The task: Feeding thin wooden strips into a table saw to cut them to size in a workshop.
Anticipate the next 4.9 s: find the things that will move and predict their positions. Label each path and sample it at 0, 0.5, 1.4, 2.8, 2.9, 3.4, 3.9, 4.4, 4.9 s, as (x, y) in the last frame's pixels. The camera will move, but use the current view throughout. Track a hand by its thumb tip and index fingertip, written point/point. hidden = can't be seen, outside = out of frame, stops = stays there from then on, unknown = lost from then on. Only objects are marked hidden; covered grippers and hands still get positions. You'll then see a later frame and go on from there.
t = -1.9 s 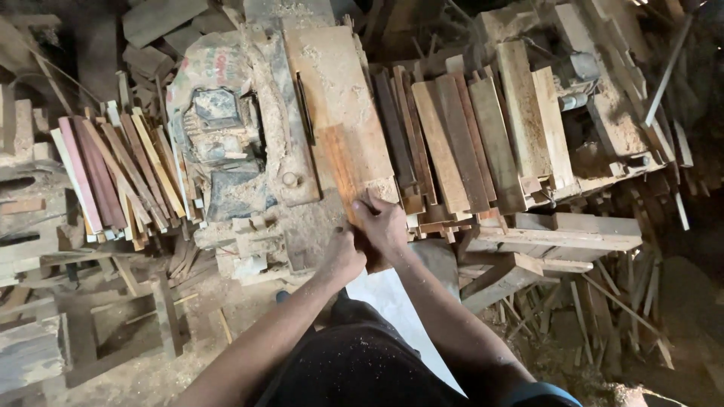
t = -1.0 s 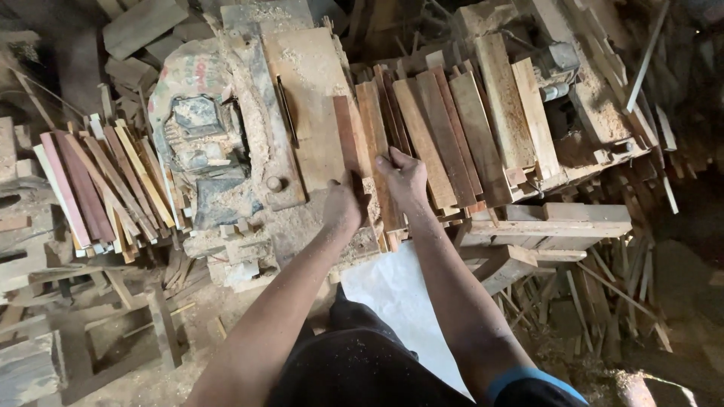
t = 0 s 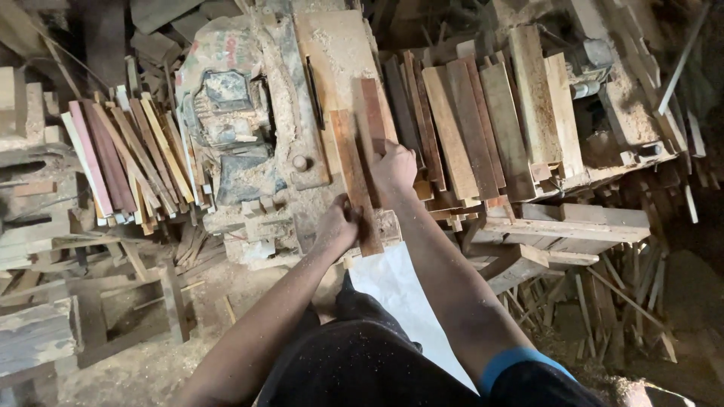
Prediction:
orange-brown wooden strip: (356, 181) (363, 166) (341, 179) (335, 155) (335, 153) (333, 145) (332, 137) (329, 126) (329, 121)
left hand: (367, 207)/(354, 195) (366, 201)/(360, 190) (366, 235)/(340, 204) (340, 234)/(337, 193) (339, 231)/(337, 189) (336, 221)/(335, 180) (337, 212)/(334, 173) (333, 202)/(333, 164) (333, 193)/(332, 157)
right hand: (376, 159)/(380, 157) (354, 157)/(358, 153) (330, 176)/(338, 176) (323, 151)/(337, 156) (322, 149)/(336, 154) (322, 141)/(335, 146) (318, 134)/(331, 136) (309, 121)/(325, 129) (311, 116)/(325, 123)

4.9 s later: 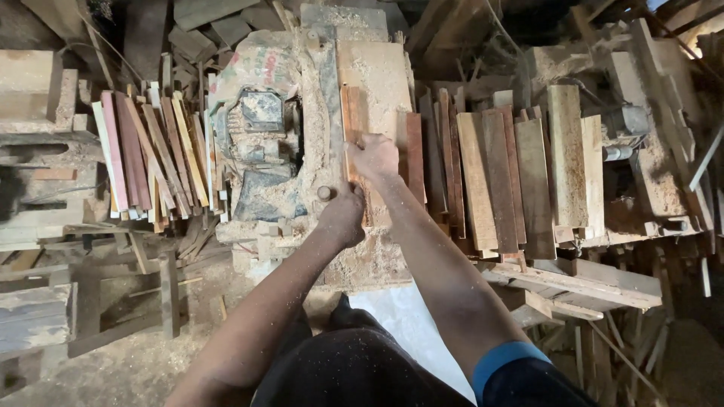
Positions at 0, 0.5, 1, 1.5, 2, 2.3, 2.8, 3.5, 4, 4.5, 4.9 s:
orange-brown wooden strip: (358, 155) (357, 147) (357, 137) (356, 127) (359, 188) (366, 232) (387, 182) (363, 222) (361, 214) (362, 207) (362, 203)
left hand: (352, 229)/(356, 192) (354, 211)/(357, 196) (351, 200)/(355, 181) (351, 184)/(354, 170) (384, 259)/(363, 234) (368, 267)/(364, 283) (373, 269)/(364, 249) (385, 307)/(352, 252) (363, 299)/(356, 249) (357, 292)/(356, 240) (355, 286)/(356, 233)
right hand: (340, 148)/(352, 155) (360, 160)/(362, 155) (362, 157)/(364, 151) (359, 142)/(359, 136) (368, 210)/(368, 205) (378, 243)/(373, 235) (378, 183)/(380, 188) (343, 220)/(357, 225) (345, 211)/(358, 214) (342, 203)/(355, 206) (345, 198)/(358, 200)

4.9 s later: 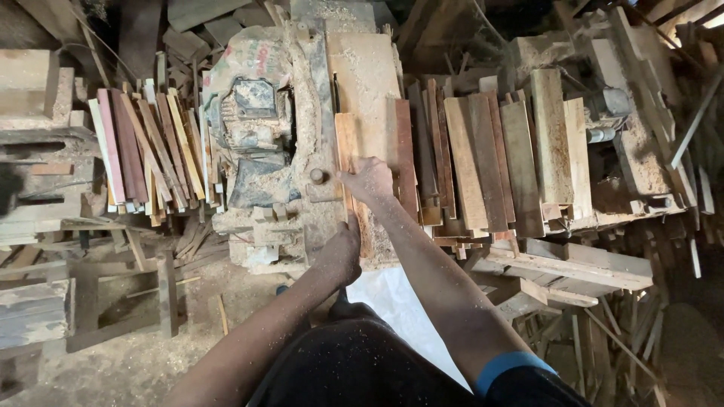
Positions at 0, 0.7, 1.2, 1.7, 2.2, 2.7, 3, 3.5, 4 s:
orange-brown wooden strip: (353, 183) (352, 180) (353, 179) (350, 175) (350, 172) (351, 171) (351, 169) (351, 164) (350, 161)
left hand: (348, 263)/(348, 213) (348, 258)/(347, 209) (348, 257)/(347, 207) (346, 254)/(346, 205) (347, 250)/(346, 200) (347, 247)/(347, 199) (354, 244)/(349, 197) (354, 239)/(349, 193) (352, 235)/(349, 191)
right hand: (336, 179)/(350, 183) (336, 172)/(350, 175) (336, 171)/(352, 174) (339, 170)/(351, 173) (335, 170)/(347, 173) (337, 171)/(348, 175) (337, 168)/(349, 172) (336, 162)/(348, 167) (334, 161)/(345, 164)

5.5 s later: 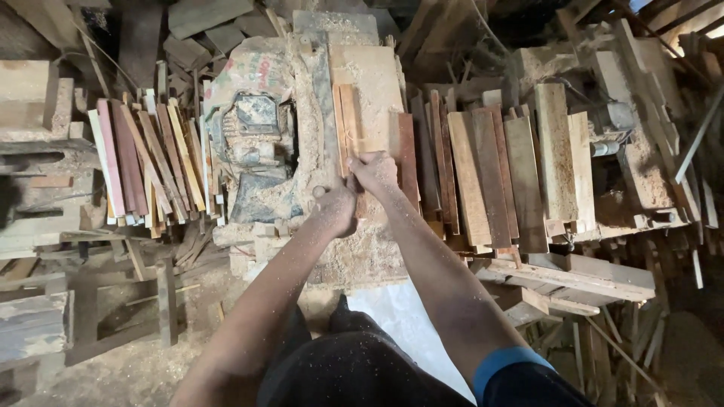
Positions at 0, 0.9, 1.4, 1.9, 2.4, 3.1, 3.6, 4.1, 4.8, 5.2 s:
orange-brown wooden strip: (350, 147) (417, 177) (387, 205) (365, 206) (365, 211) (352, 214) (351, 207) (350, 199) (350, 195) (349, 191)
left hand: (354, 227)/(351, 195) (380, 214)/(376, 219) (405, 241)/(393, 232) (372, 227)/(363, 233) (369, 234)/(358, 234) (385, 294)/(348, 241) (355, 295)/(348, 240) (352, 286)/(348, 233) (352, 278)/(346, 225) (354, 275)/(346, 219)
right hand: (334, 168)/(340, 169) (408, 195)/(409, 199) (392, 210)/(390, 217) (384, 200)/(408, 178) (357, 201)/(366, 194) (338, 213)/(348, 221) (337, 204)/(348, 208) (338, 200)/(347, 206) (340, 190)/(348, 195) (339, 188)/(348, 193)

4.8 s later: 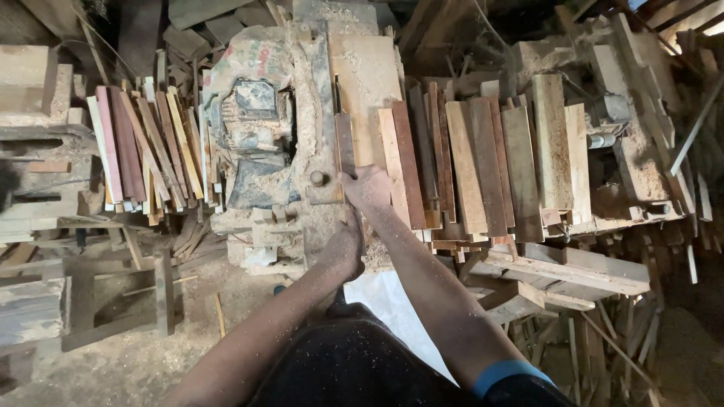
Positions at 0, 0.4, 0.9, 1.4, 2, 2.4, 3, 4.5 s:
orange-brown wooden strip: (350, 182) (349, 178) (348, 171) (347, 168) (346, 157) (345, 149) (345, 144) (345, 134)
left hand: (351, 263)/(345, 211) (352, 260)/(346, 205) (354, 250)/(346, 197) (355, 246)/(343, 191) (353, 236)/(344, 184) (357, 232)/(342, 180) (352, 217)/(343, 175) (352, 203)/(344, 168)
right hand: (339, 177)/(347, 183) (338, 175)/(347, 181) (338, 171)/(346, 177) (337, 165)/(346, 173) (335, 156)/(345, 163) (334, 151)/(344, 159) (345, 162)/(348, 159) (344, 151)/(346, 148)

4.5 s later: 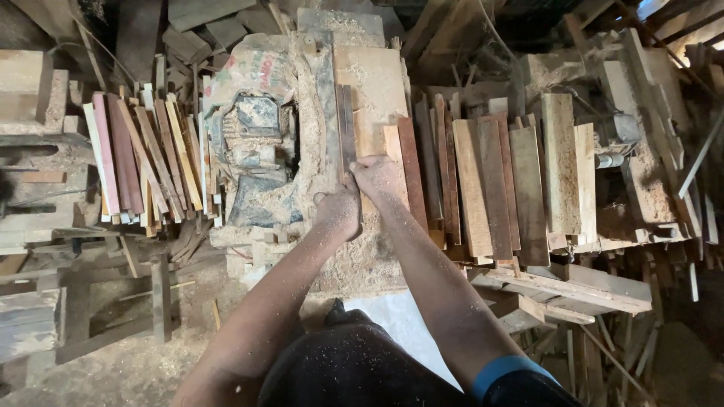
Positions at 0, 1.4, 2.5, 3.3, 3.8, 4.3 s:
orange-brown wooden strip: (348, 150) (355, 199) (356, 219) (354, 207) (353, 204) (353, 201)
left hand: (355, 221)/(347, 184) (378, 286)/(356, 243) (379, 293)/(346, 253) (353, 302)/(352, 250) (350, 296)/(351, 244) (350, 292)/(350, 240)
right hand: (348, 167)/(349, 164) (361, 217)/(358, 217) (344, 218)/(350, 214) (345, 202)/(352, 202) stops

